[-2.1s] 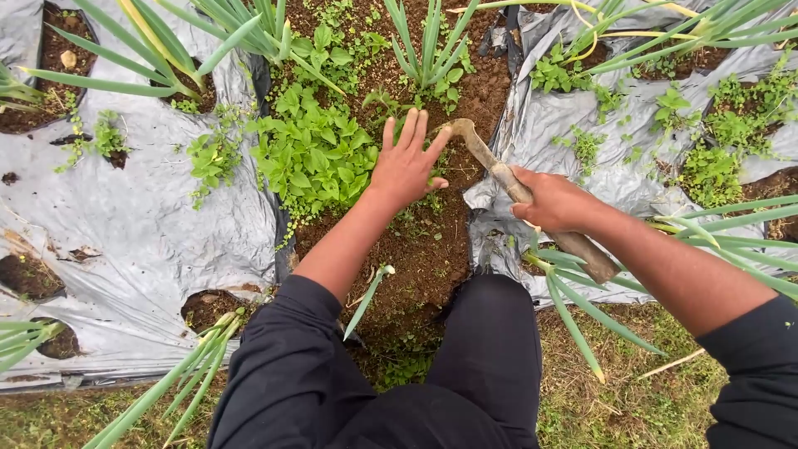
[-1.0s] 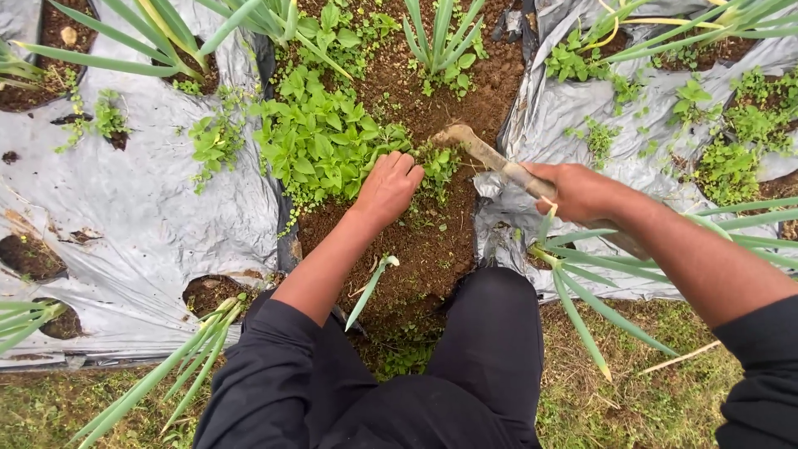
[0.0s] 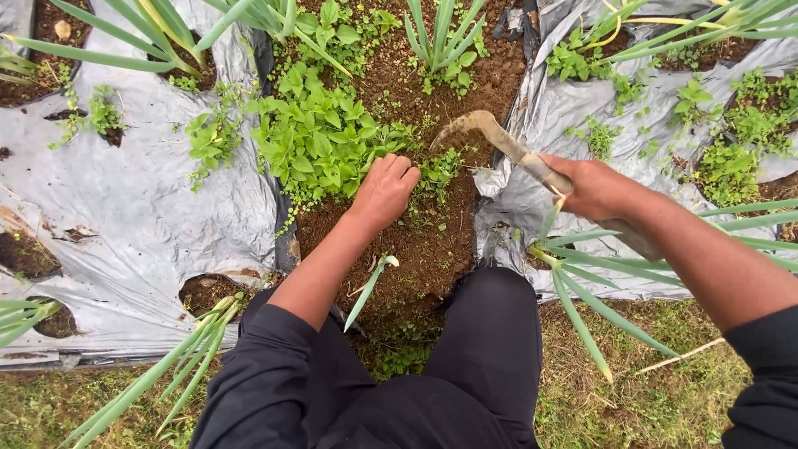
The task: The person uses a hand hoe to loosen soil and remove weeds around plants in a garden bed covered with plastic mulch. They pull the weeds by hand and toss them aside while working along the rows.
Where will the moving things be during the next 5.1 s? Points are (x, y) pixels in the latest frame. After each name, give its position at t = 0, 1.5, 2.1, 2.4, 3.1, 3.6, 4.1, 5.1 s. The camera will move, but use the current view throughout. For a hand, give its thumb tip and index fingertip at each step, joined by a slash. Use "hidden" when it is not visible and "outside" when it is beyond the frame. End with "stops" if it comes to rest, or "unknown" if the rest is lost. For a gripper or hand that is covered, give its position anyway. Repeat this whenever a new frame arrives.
hand hoe with wooden handle: (534, 165) (534, 171) (538, 180) (551, 171) (583, 144) (607, 138) (496, 211) (484, 190)
bunch of leafy green weeds: (430, 168) (436, 173) (427, 139) (427, 139) (427, 139) (418, 141) (400, 139) (387, 148)
left hand: (404, 170)/(411, 176) (433, 178)/(430, 165) (460, 231)/(474, 175) (456, 213)/(471, 183) (452, 235)/(449, 203) (416, 186)/(425, 188) (406, 175)/(412, 167) (398, 184)/(405, 176)
right hand: (552, 206)/(537, 162) (562, 206)/(541, 164) (570, 214)/(547, 169) (573, 213)/(561, 163) (600, 190)/(592, 128) (594, 210)/(627, 125) (480, 244)/(507, 209) (488, 222)/(493, 182)

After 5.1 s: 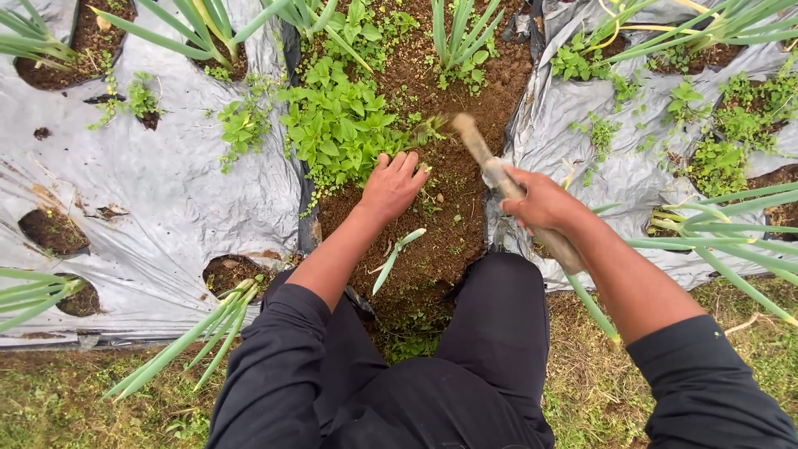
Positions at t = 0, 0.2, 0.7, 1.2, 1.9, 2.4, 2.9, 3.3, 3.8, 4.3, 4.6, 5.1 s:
hand hoe with wooden handle: (499, 175) (502, 170) (482, 200) (494, 187) (490, 192) (508, 158) (490, 197) (490, 200) (476, 216) (483, 217) (473, 231) (453, 250)
bunch of leafy green weeds: (405, 137) (402, 142) (395, 140) (398, 145) (396, 149) (398, 151) (400, 155) (401, 157) (397, 159) (396, 165) (395, 165) (385, 168)
left hand: (413, 174)/(420, 167) (412, 175)/(419, 168) (422, 180)/(443, 138) (410, 180)/(417, 158) (408, 174)/(418, 168) (408, 178)/(417, 168) (406, 183)/(416, 172) (417, 199)/(417, 169) (408, 200)/(418, 171) (398, 196)/(412, 179) (394, 190)/(410, 181) (383, 194)/(397, 192)
right hand: (503, 204)/(506, 168) (508, 201)/(512, 166) (487, 239)/(490, 194) (492, 226)/(498, 181) (500, 230)/(496, 185) (508, 206)/(513, 158) (504, 236)/(494, 192) (506, 238)/(499, 192) (494, 252)/(485, 208) (501, 255)/(491, 210) (484, 272)/(484, 225) (463, 290)/(467, 245)

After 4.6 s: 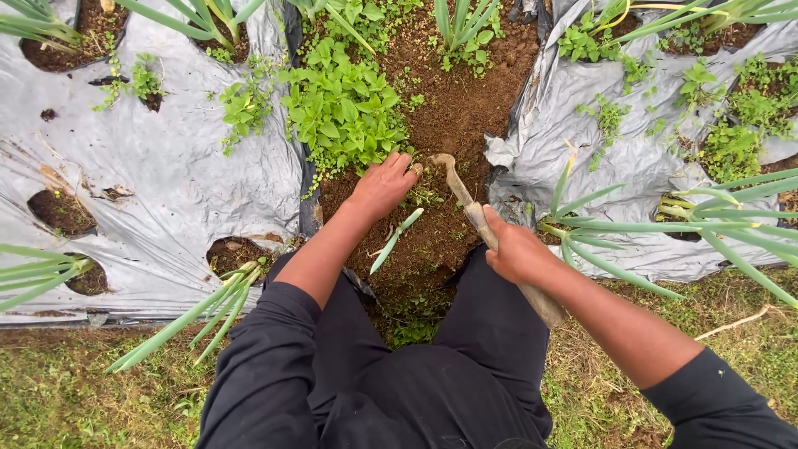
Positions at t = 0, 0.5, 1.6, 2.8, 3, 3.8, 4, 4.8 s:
hand hoe with wooden handle: (476, 216) (456, 234) (378, 320) outside outside outside outside outside
bunch of leafy green weeds: (399, 150) (387, 156) outside outside outside outside outside outside
left hand: (398, 175)/(414, 166) (387, 179)/(401, 177) (213, 254)/(254, 223) outside outside outside outside outside
right hand: (487, 257)/(488, 210) (464, 273)/(469, 229) (416, 386)/(396, 301) outside outside outside outside outside

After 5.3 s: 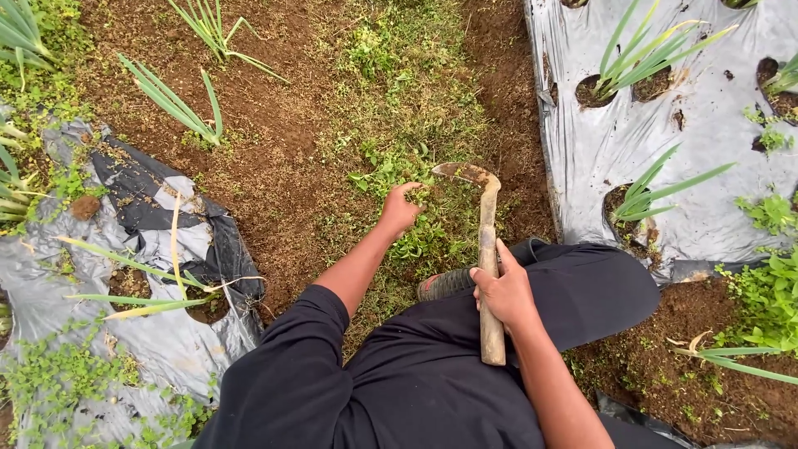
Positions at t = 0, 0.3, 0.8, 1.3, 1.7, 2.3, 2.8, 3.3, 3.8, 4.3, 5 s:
hand hoe with wooden handle: (487, 242) (485, 240) (486, 242) (483, 242) (483, 245) (482, 245) (481, 247) (485, 245) (482, 247) (502, 253) outside
left hand: (424, 212)/(423, 187) (433, 182)/(417, 185) (426, 205)/(428, 195) (426, 214)/(419, 192) (432, 215)/(418, 189) (428, 216)/(425, 192) (426, 216)/(421, 199) (406, 219)/(408, 205) (442, 166)/(450, 185) (449, 233)/(451, 213) (707, 332)/(732, 332)
right hand: (474, 271)/(497, 243) (472, 273)/(495, 243) (473, 275)/(495, 245) (472, 277)/(493, 248) (470, 277)/(492, 249) (468, 279)/(488, 249) (469, 280)/(490, 251) (472, 278)/(494, 248) (470, 281)/(493, 249) (486, 289)/(510, 257) outside

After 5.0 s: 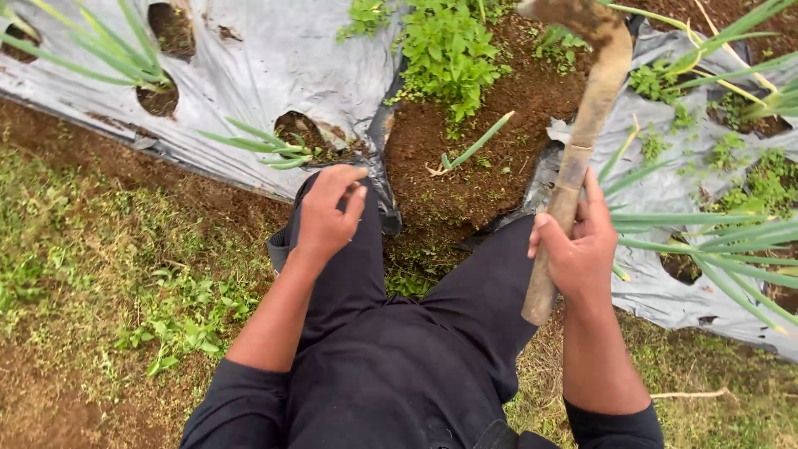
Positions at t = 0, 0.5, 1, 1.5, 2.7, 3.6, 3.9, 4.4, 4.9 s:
hand hoe with wooden handle: (574, 168) (536, 204) (522, 211) (507, 213) (502, 210) (498, 178) (369, 211) (196, 326) (193, 355)
small clump of soil and weeds: hidden hidden hidden hidden (498, 162) (477, 78) (304, 121) (129, 298) (160, 324)
left hand: (360, 184)/(366, 169) (443, 145)/(450, 138) (456, 154)/(462, 146) (467, 168)/(472, 151) (489, 174)/(495, 171) (465, 89)/(470, 84) (298, 131)/(294, 132) (116, 307)/(129, 291) (152, 333)/(157, 322)
right hand: (541, 217)/(588, 165) (520, 229)/(544, 210) (506, 234)/(532, 215) (488, 235)/(512, 219) (488, 230)/(508, 215) (494, 233)/(507, 176) (390, 272)/(379, 202) (230, 355)/(212, 309) (218, 376)/(209, 336)

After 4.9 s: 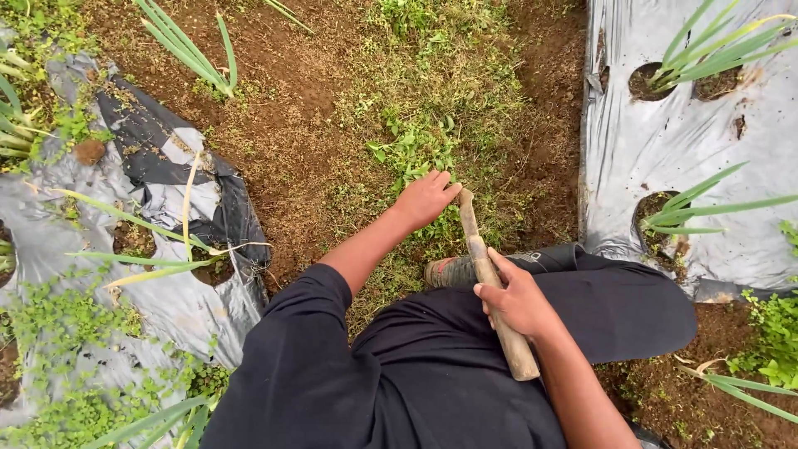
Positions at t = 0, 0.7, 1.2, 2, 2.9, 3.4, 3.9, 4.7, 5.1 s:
hand hoe with wooden handle: (478, 251) (477, 247) (490, 241) (491, 231) (772, 378) outside outside outside outside
left hand: (445, 187)/(454, 186) (446, 196)/(451, 195) (436, 207)/(442, 211) (449, 183)/(457, 155) (635, 259)/(655, 254) (776, 368)/(795, 375) (745, 388)/(771, 385) (743, 366)/(736, 363) (733, 361)/(727, 354)
right hand: (479, 286)/(492, 252) (477, 280)/(488, 249) (484, 273)/(501, 243) (483, 281)/(501, 231) (689, 389)/(785, 390) outside outside outside outside

